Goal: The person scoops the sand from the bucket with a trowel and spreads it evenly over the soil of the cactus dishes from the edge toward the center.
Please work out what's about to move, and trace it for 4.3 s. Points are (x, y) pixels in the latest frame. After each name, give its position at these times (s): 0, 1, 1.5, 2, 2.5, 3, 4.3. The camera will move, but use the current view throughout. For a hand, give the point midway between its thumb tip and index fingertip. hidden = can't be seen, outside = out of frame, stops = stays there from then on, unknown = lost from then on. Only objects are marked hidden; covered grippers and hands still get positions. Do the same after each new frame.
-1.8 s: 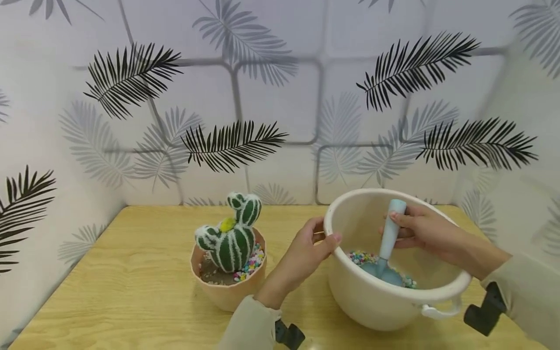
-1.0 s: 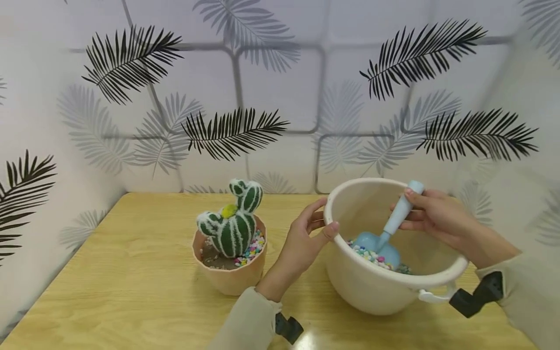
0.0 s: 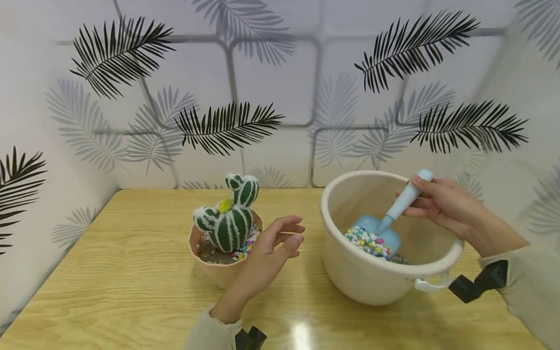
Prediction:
light blue trowel: (388, 220) (401, 204) (405, 197) (403, 194) (401, 194) (394, 189) (363, 195)
left hand: (303, 222) (264, 225) (226, 211) (194, 200) (189, 204) (194, 207) (210, 216)
right hand: (401, 181) (424, 171) (429, 168) (429, 168) (429, 166) (425, 166) (401, 174)

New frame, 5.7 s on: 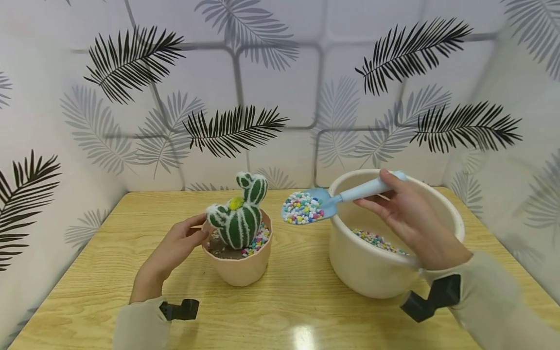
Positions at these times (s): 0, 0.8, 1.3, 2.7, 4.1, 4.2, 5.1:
light blue trowel: (339, 197) (321, 202) (315, 205) (307, 210) stops
left hand: (218, 216) (227, 228) (225, 228) (226, 229) (222, 246) (223, 246) (228, 232)
right hand: (375, 173) (356, 175) (348, 178) (337, 183) (332, 184) stops

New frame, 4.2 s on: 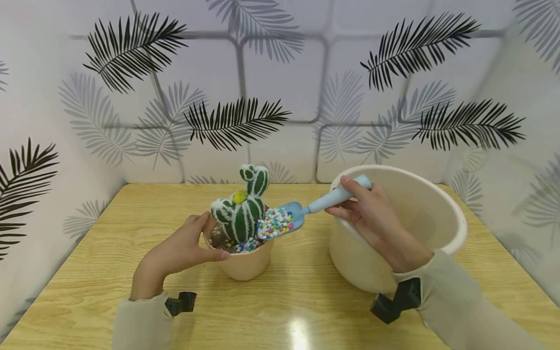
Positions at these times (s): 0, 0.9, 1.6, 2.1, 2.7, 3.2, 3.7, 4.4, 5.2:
left hand: (225, 240) (229, 226) (233, 226) (232, 223) (237, 223) (237, 224) (237, 224) (236, 224) (228, 222)

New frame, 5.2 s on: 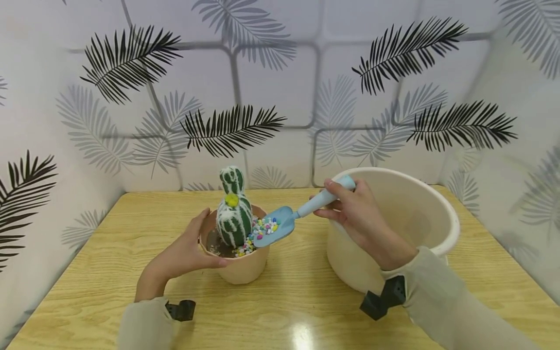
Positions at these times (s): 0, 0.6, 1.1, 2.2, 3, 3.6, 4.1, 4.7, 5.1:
light blue trowel: (300, 212) (300, 211) (300, 212) (298, 214) (305, 209) (327, 201) (351, 191) (389, 181) (411, 179)
cactus in a peach pot: (235, 234) (235, 235) (235, 236) (235, 235) (238, 236) (249, 240) stops
left hand: (224, 228) (225, 229) (225, 229) (226, 229) (225, 228) (221, 221) (217, 201) (229, 174) (248, 160)
right hand: (324, 184) (323, 183) (325, 183) (325, 183) (332, 179) (358, 171) (380, 164) (423, 155) (441, 154)

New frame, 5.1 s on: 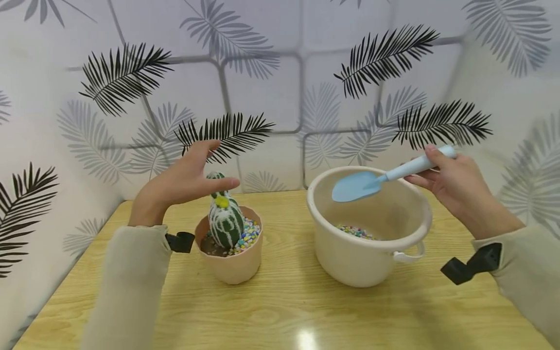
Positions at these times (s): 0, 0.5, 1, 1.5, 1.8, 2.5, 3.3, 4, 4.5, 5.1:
light blue trowel: (388, 176) (392, 181) (388, 185) (377, 189) (373, 190) (371, 194) (370, 199) (351, 224) (372, 211) (380, 224)
left hand: (234, 162) (271, 159) (293, 170) (305, 182) (313, 189) (320, 195) (318, 197) stops
right hand: (414, 151) (414, 154) (402, 158) (382, 159) (376, 161) (369, 165) (364, 179) (352, 194) (356, 193) (363, 192)

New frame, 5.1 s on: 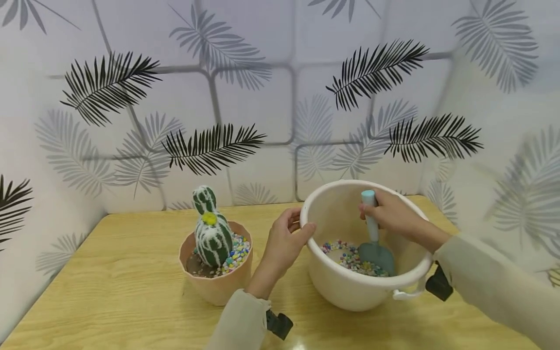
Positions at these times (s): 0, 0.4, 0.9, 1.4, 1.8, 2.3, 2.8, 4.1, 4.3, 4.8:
light blue trowel: (374, 238) (369, 246) (366, 247) (365, 246) (353, 237) (356, 230) (359, 222) (374, 203) stops
left hand: (311, 213) (313, 214) (309, 216) (308, 214) (307, 212) (307, 210) (306, 209) (290, 212) (286, 213) (274, 214)
right hand: (356, 204) (354, 212) (351, 208) (350, 210) (348, 198) (356, 189) (365, 183) (403, 176) (407, 178) (409, 179)

